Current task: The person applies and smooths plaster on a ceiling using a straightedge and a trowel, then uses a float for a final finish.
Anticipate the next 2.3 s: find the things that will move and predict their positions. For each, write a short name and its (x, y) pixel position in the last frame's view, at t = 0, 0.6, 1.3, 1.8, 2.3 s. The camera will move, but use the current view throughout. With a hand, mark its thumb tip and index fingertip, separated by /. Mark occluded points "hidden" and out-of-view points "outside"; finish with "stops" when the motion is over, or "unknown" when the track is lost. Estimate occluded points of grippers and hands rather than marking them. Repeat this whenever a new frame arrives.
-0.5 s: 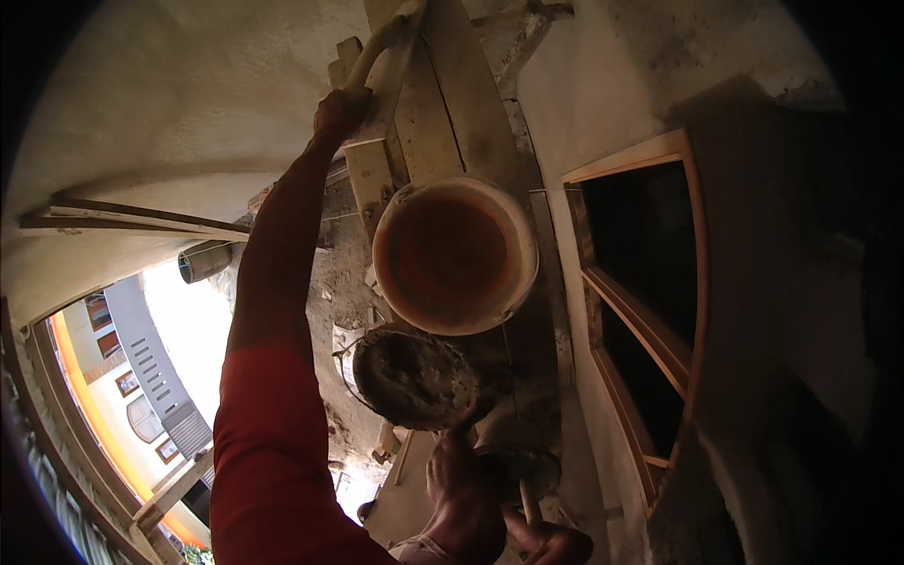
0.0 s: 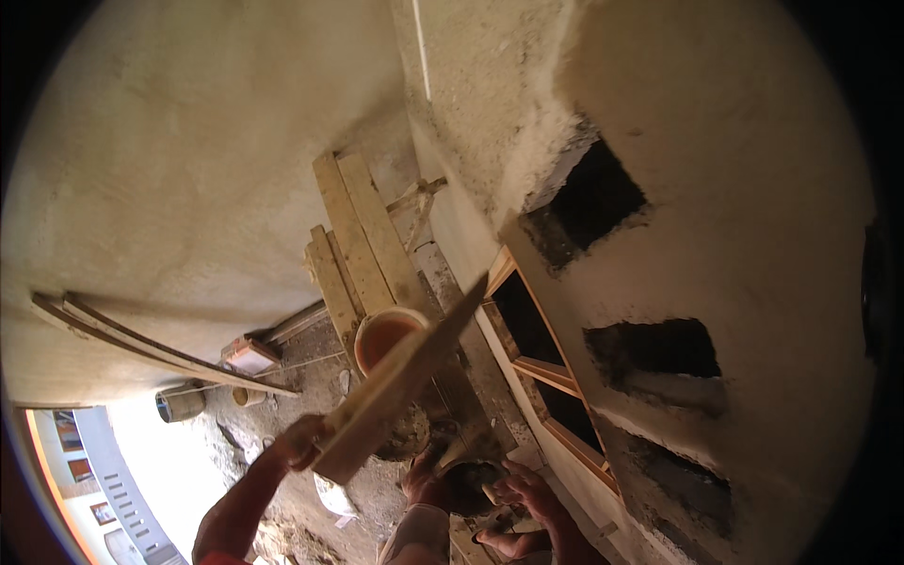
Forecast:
long wooden plastering float: (401, 381) outside hidden hidden hidden
left hand: (328, 429)/(342, 433) (551, 500)/(547, 482) outside (617, 533)/(615, 516) (590, 465)/(580, 446)
right hand: (509, 480)/(506, 466) outside/(557, 548) unknown

